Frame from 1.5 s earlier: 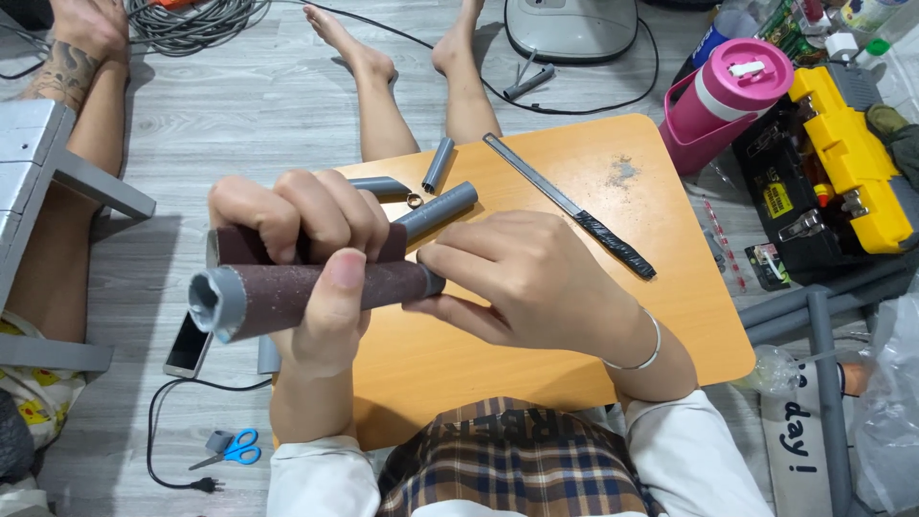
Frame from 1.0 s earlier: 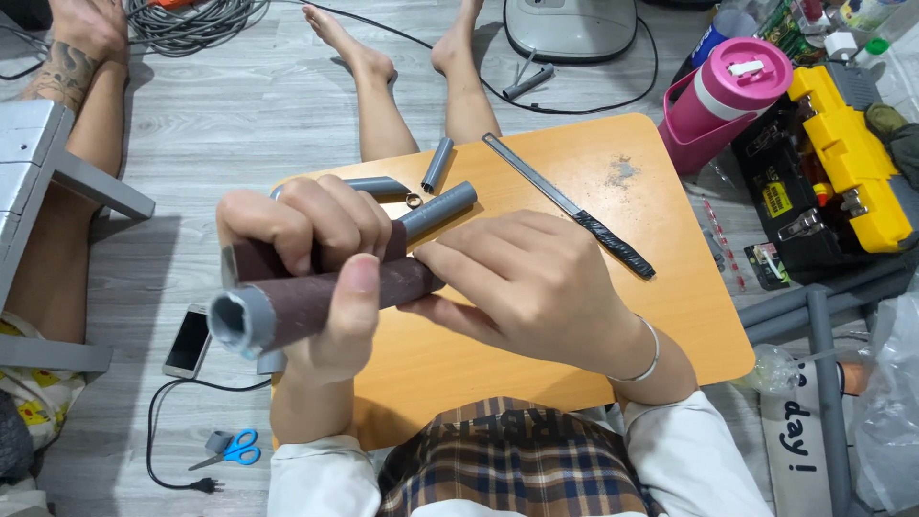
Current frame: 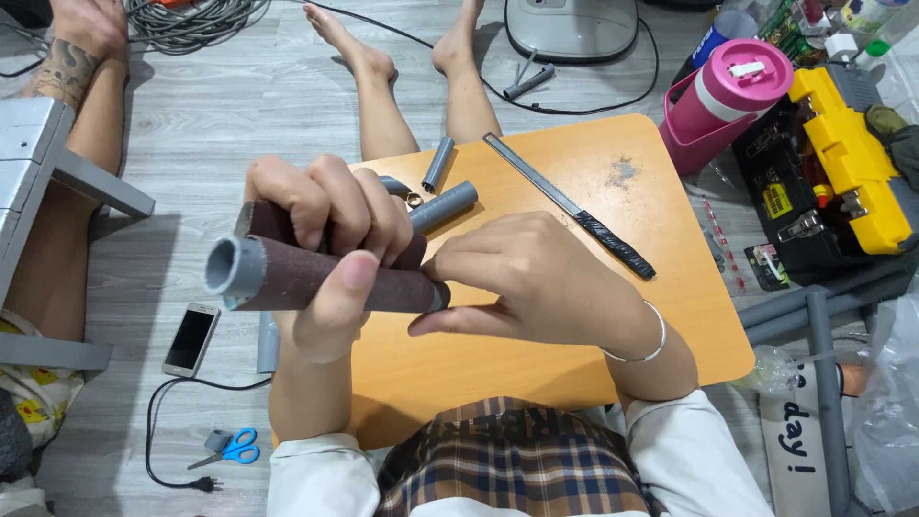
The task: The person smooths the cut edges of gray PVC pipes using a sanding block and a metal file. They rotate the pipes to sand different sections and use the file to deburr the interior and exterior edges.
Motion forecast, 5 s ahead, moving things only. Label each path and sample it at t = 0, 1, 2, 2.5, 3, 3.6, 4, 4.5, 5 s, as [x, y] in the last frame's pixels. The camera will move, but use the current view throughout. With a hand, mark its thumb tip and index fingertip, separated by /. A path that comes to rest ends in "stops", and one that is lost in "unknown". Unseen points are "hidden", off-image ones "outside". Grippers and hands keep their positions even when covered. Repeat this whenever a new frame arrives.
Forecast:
narrow gray PVC pipe with a rough end: [330, 283] [340, 240] [344, 166] [300, 227] [293, 264] [308, 250] [295, 246] [303, 281] [350, 289]
folded maroon sandpaper: [319, 273] [319, 279] [304, 217] [289, 265] [254, 250] [308, 230] [293, 225] [307, 269] [373, 271]
left hand: [366, 258]/[308, 226] [305, 269]/[296, 191] [222, 267]/[252, 157] [92, 307]/[215, 170] [53, 356]/[123, 230] [327, 244]/[286, 160] [300, 191]/[257, 149] [326, 244]/[291, 216] [428, 301]/[431, 262]
right hand: [419, 332]/[446, 289] [469, 305]/[462, 314] [461, 263]/[438, 272] [424, 281]/[413, 266] [418, 305]/[403, 299] [413, 293]/[416, 235] [402, 268]/[416, 227] [428, 313]/[401, 276] [433, 315]/[398, 259]

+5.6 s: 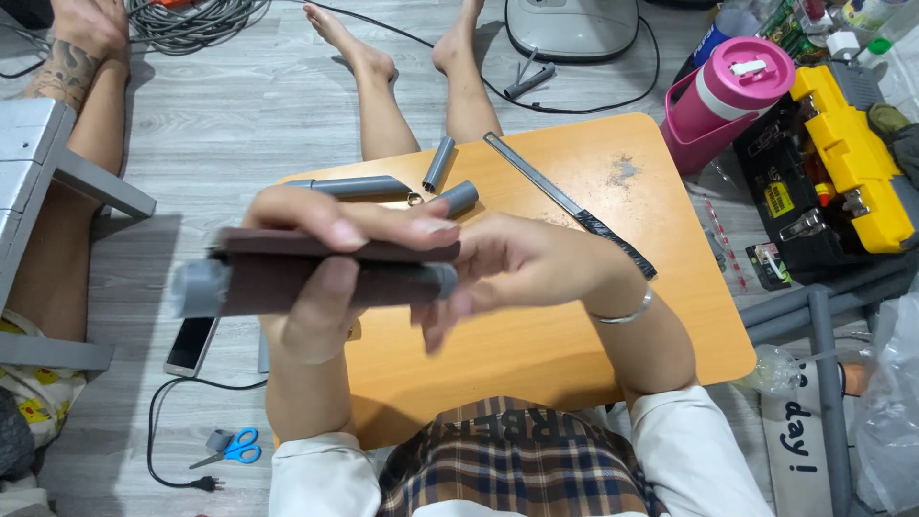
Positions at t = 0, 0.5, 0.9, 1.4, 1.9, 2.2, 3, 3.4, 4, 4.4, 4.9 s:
narrow gray PVC pipe with a rough end: [316, 284] [293, 310] [293, 272] [276, 267] [292, 297] [277, 267] [282, 263] [266, 284] [283, 292] [271, 259] [278, 262]
folded maroon sandpaper: [319, 273] [299, 291] [297, 251] [284, 242] [298, 280] [276, 247] [285, 250] [261, 265] [285, 275] [270, 232] [279, 235]
left hand: [344, 264]/[339, 236] [328, 292]/[326, 264] [299, 267]/[300, 216] [275, 250]/[267, 196] [332, 330]/[309, 244] [274, 321]/[257, 201] [269, 249]/[277, 210] [227, 264]/[251, 231] [280, 275]/[254, 196] [224, 240]/[236, 177] [252, 319]/[254, 196]
right hand: [461, 312]/[431, 309] [430, 313]/[425, 293] [437, 283]/[412, 284] [407, 265]/[408, 215] [430, 307]/[417, 268] [405, 257]/[411, 215] [424, 292]/[408, 286] [388, 280]/[399, 247] [411, 320]/[420, 283] [407, 245]/[419, 227] [420, 286]/[414, 242]

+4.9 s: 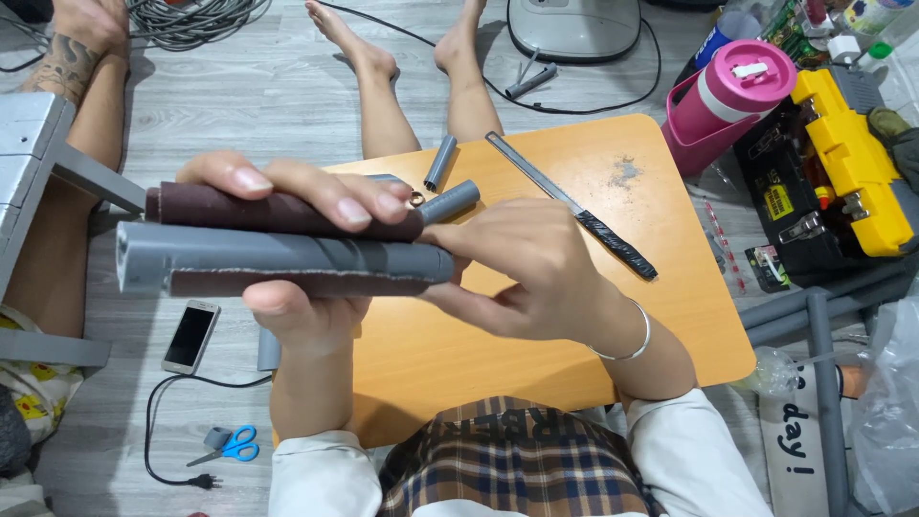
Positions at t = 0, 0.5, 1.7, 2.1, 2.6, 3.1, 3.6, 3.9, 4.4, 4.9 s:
narrow gray PVC pipe with a rough end: [284, 257] [343, 229] [478, 217] [405, 174] [405, 221] [452, 199] [430, 141] [432, 145] [467, 219] [451, 273]
folded maroon sandpaper: [287, 230] [286, 264] [440, 296] [386, 277] [431, 286] [444, 295] [416, 241] [419, 253] [470, 300] [686, 278]
left hand: [259, 314]/[262, 190] [360, 268]/[308, 175] [480, 313]/[495, 285] [464, 271]/[488, 224] [476, 244]/[483, 196] [478, 290]/[485, 243] [476, 250]/[491, 213] [476, 271]/[491, 241] [491, 293]/[529, 232] [443, 303]/[456, 231]
right hand: [425, 284]/[421, 240] [502, 267]/[481, 296] [487, 215]/[507, 189] [518, 169]/[512, 161] [454, 280]/[473, 280] [435, 319]/[447, 306] [415, 243]/[398, 212] [428, 287]/[402, 235] [457, 290]/[473, 290] [665, 302]/[638, 247]

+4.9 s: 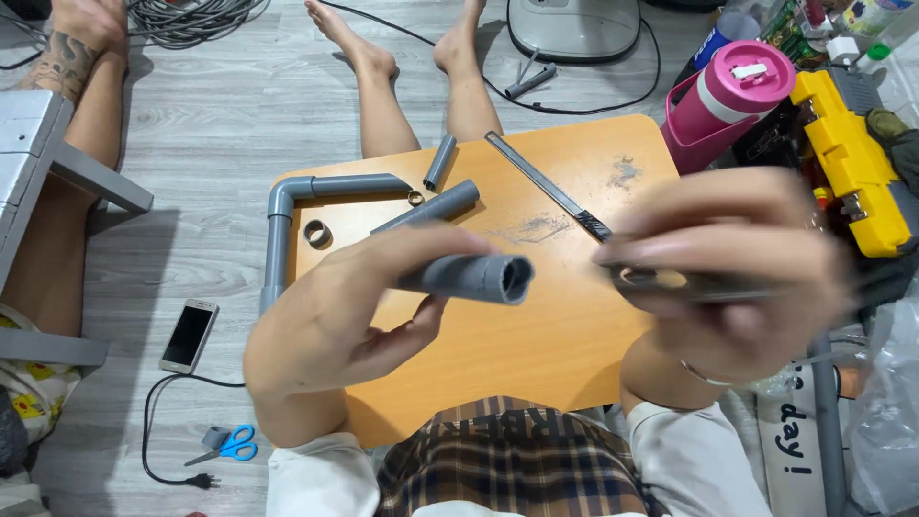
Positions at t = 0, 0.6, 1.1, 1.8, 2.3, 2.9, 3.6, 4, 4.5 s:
narrow gray PVC pipe with a rough end: [452, 276] [436, 309] [428, 296] [429, 291] [431, 296] [430, 299] [452, 312] [458, 318] [475, 313]
folded maroon sandpaper: [689, 281] [562, 322] [517, 339] [526, 291] [541, 252] [554, 290] [586, 306] [571, 292] [595, 344]
left hand: [444, 306]/[458, 233] [474, 346]/[450, 291] [463, 323]/[450, 271] [472, 322]/[451, 269] [468, 324]/[455, 268] [472, 349]/[460, 286] [465, 360]/[477, 294] [468, 366]/[483, 301] [495, 366]/[512, 283]
right hand: [668, 305]/[642, 250] [558, 354]/[538, 304] [499, 350]/[498, 311] [496, 318]/[509, 259] [510, 260]/[532, 214] [520, 304]/[545, 255] [535, 324]/[554, 277] [515, 314]/[535, 267] [568, 335]/[564, 311]

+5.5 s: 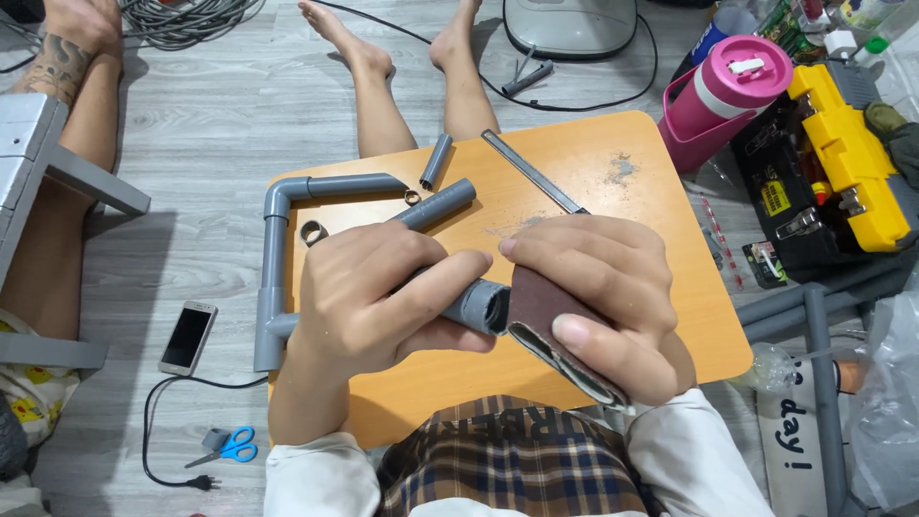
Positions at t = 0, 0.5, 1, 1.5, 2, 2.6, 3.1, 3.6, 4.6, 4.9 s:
narrow gray PVC pipe with a rough end: [457, 299] [447, 267] [450, 298] [426, 310] [413, 244] [427, 243] [439, 246] [411, 262] [432, 260] [421, 256]
folded maroon sandpaper: [557, 330] [602, 327] [570, 299] [534, 333] [514, 352] stops
hacksaw blade with black handle: [567, 203] [567, 203] [567, 203] [567, 203] [555, 195] [581, 180] [504, 102] [420, 206] [454, 171] [432, 216]
left hand: [499, 337]/[485, 265] [487, 300]/[470, 224] [474, 318]/[487, 252] [449, 344]/[462, 278] [439, 264]/[423, 191] [461, 271]/[447, 198] [461, 258]/[446, 241] [422, 264]/[409, 248] [449, 265]/[439, 245] [433, 259]/[420, 242]
right hand: [561, 334]/[511, 255] [575, 351]/[617, 328] [514, 305]/[539, 268] [468, 332]/[475, 323] [606, 255]/[612, 225] [614, 211]/[620, 215] [568, 193]/[549, 181] [496, 260]/[492, 264] [517, 245]/[503, 240] [502, 267]/[492, 258]

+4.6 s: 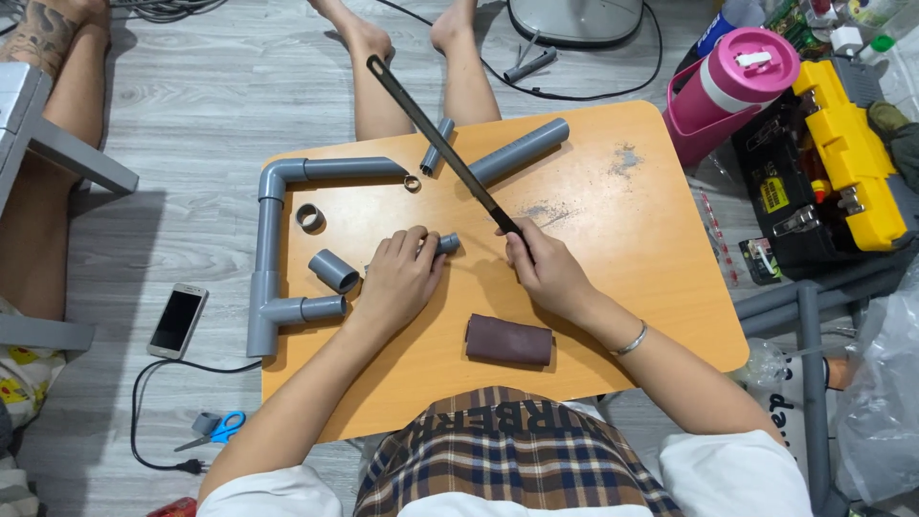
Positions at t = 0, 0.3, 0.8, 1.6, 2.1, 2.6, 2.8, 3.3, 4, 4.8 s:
narrow gray PVC pipe with a rough end: [427, 248] [416, 244] [406, 244] [408, 243] [412, 241] [413, 243] [410, 248] [416, 243] stops
hacksaw blade with black handle: [452, 155] [429, 201] [433, 229] [434, 242] [442, 239] [439, 237] [441, 238] [447, 242] stops
left hand: [444, 253]/[434, 233] [428, 248]/[415, 230] [415, 245]/[401, 233] [416, 246]/[404, 232] [419, 246]/[406, 231] [423, 247]/[410, 230] [420, 251]/[411, 234] [425, 250]/[417, 234] [425, 250]/[408, 240] [429, 252]/[417, 239]
right hand: [514, 235]/[500, 230] [498, 257]/[488, 248] [501, 266]/[494, 257] [488, 279]/[500, 285] [497, 280]/[509, 285] [493, 275]/[507, 282] [495, 274]/[511, 282] [495, 278]/[507, 288] [496, 279]/[507, 283] [498, 284]/[508, 291]

